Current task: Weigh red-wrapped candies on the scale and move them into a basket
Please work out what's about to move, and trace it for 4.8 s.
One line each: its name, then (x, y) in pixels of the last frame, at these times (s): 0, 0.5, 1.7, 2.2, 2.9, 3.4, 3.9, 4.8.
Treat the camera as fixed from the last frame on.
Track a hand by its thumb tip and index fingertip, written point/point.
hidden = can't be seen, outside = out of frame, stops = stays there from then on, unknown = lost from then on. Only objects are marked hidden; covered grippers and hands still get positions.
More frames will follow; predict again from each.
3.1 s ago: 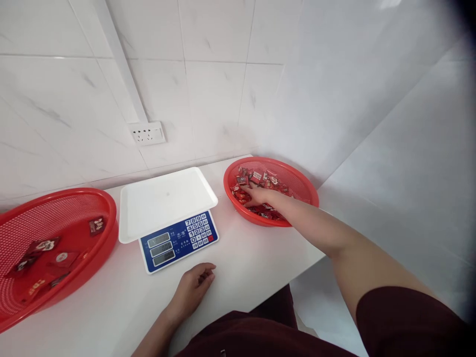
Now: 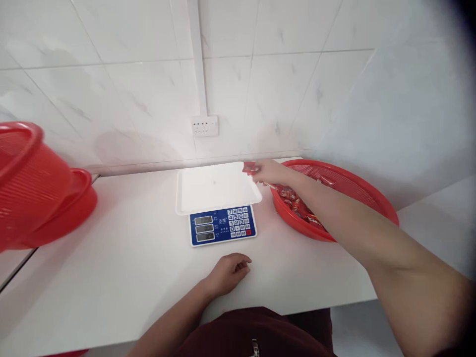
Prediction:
red and black candy: (251, 169) (231, 171) (212, 194) stops
right hand: (253, 182)/(245, 176) (239, 179)/(238, 178) (276, 169)/(276, 167) (232, 180)/(227, 171) (236, 169)/(237, 159) (306, 209)/(306, 204) unknown

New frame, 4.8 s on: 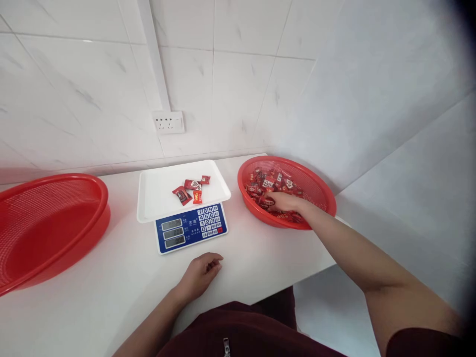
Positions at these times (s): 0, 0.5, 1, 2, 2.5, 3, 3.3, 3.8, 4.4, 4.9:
dark red candy with white lettering: hidden (242, 173) (216, 184) (211, 190) stops
orange-red candy: hidden hidden hidden hidden hidden hidden hidden hidden (267, 185) (200, 196)
right hand: (267, 208)/(266, 203) (238, 181)/(238, 176) (217, 185)/(213, 178) (240, 181)/(237, 176) unknown

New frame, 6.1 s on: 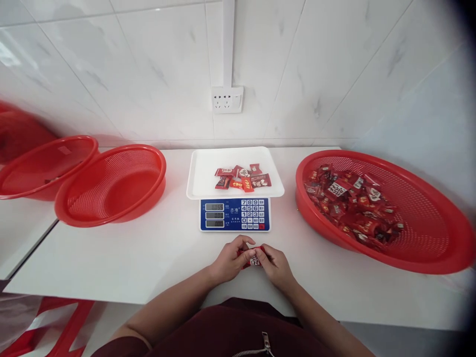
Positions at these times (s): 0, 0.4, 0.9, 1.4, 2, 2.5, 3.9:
red plastic basket: (113, 185) (113, 185) (114, 186) (127, 190) (122, 193) stops
red and black candy: (223, 182) (223, 182) (223, 182) (223, 182) (227, 180) (212, 180) hidden
left hand: (255, 250)/(254, 246) (259, 255)/(256, 250) (173, 183)/(161, 170) (171, 201)/(164, 192) (233, 185)/(233, 173) (213, 170)/(217, 168) (206, 176)/(206, 166)

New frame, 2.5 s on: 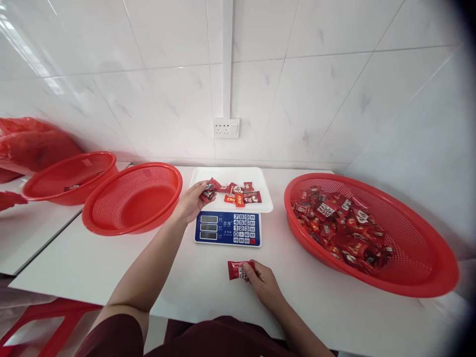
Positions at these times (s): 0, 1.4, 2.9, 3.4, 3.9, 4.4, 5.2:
orange-red candy: (230, 198) (230, 198) hidden (230, 196) (226, 197) (179, 188) hidden
orange-red candy: (239, 200) (239, 200) (239, 200) (232, 196) (230, 195) (177, 188) hidden
red candy with white stripe: (219, 186) (219, 186) hidden hidden (220, 198) (174, 189) hidden
left hand: (209, 184)/(213, 183) (203, 190)/(204, 181) (243, 199)/(242, 196) (232, 188)/(231, 190) (225, 193)/(225, 193) (176, 178)/(176, 183) (233, 193)/(240, 188)

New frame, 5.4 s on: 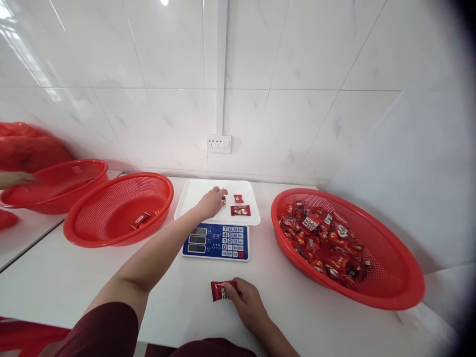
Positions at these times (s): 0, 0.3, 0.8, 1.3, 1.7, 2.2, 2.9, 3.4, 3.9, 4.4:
red candy packet with white label: (222, 290) (221, 291) (221, 292) (222, 291) (223, 291) (222, 291) (222, 291) (224, 291) (244, 231) (246, 207)
small red candy: (239, 198) (239, 198) (239, 198) (239, 198) (239, 198) (241, 197) (224, 179) hidden hidden hidden
dark red candy with white lettering: (240, 210) (240, 210) (240, 210) (240, 210) (240, 210) (246, 197) (228, 178) (187, 195) (154, 209) (154, 209)
red and white candy: (222, 200) (235, 203) (237, 205) (225, 206) hidden hidden hidden hidden hidden hidden
left hand: (219, 204)/(227, 196) (235, 208)/(242, 205) (244, 196)/(245, 202) (228, 187)/(238, 199) (245, 216)/(241, 207) (246, 205)/(242, 201) (229, 183)/(224, 182) (154, 194)/(145, 185) (219, 272)/(221, 272) (231, 307)/(233, 305)
right hand: (227, 281)/(231, 298) (227, 283)/(230, 299) (226, 283)/(231, 299) (226, 283)/(230, 300) (226, 283)/(232, 299) (226, 283)/(233, 299) (226, 284)/(233, 300) (226, 284)/(230, 300) (248, 229)/(242, 238) (249, 202)/(244, 210)

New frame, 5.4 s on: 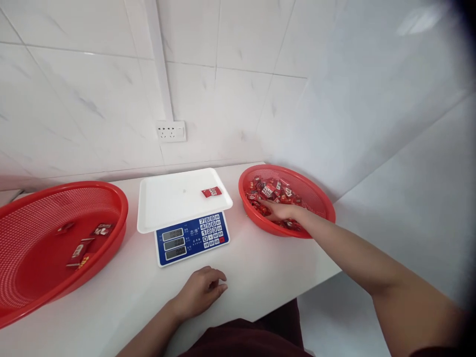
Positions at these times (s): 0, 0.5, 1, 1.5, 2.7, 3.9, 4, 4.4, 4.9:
handful of red candies: hidden (269, 196) (274, 189) (221, 187) (198, 192) (187, 200) stops
right hand: (264, 220)/(258, 201) (264, 204)/(263, 198) (272, 183)/(276, 180) (218, 177)/(218, 180) (186, 190)/(187, 183) (196, 191)/(192, 185) (211, 185)/(205, 179) (273, 189)/(269, 185) (277, 203)/(276, 198)

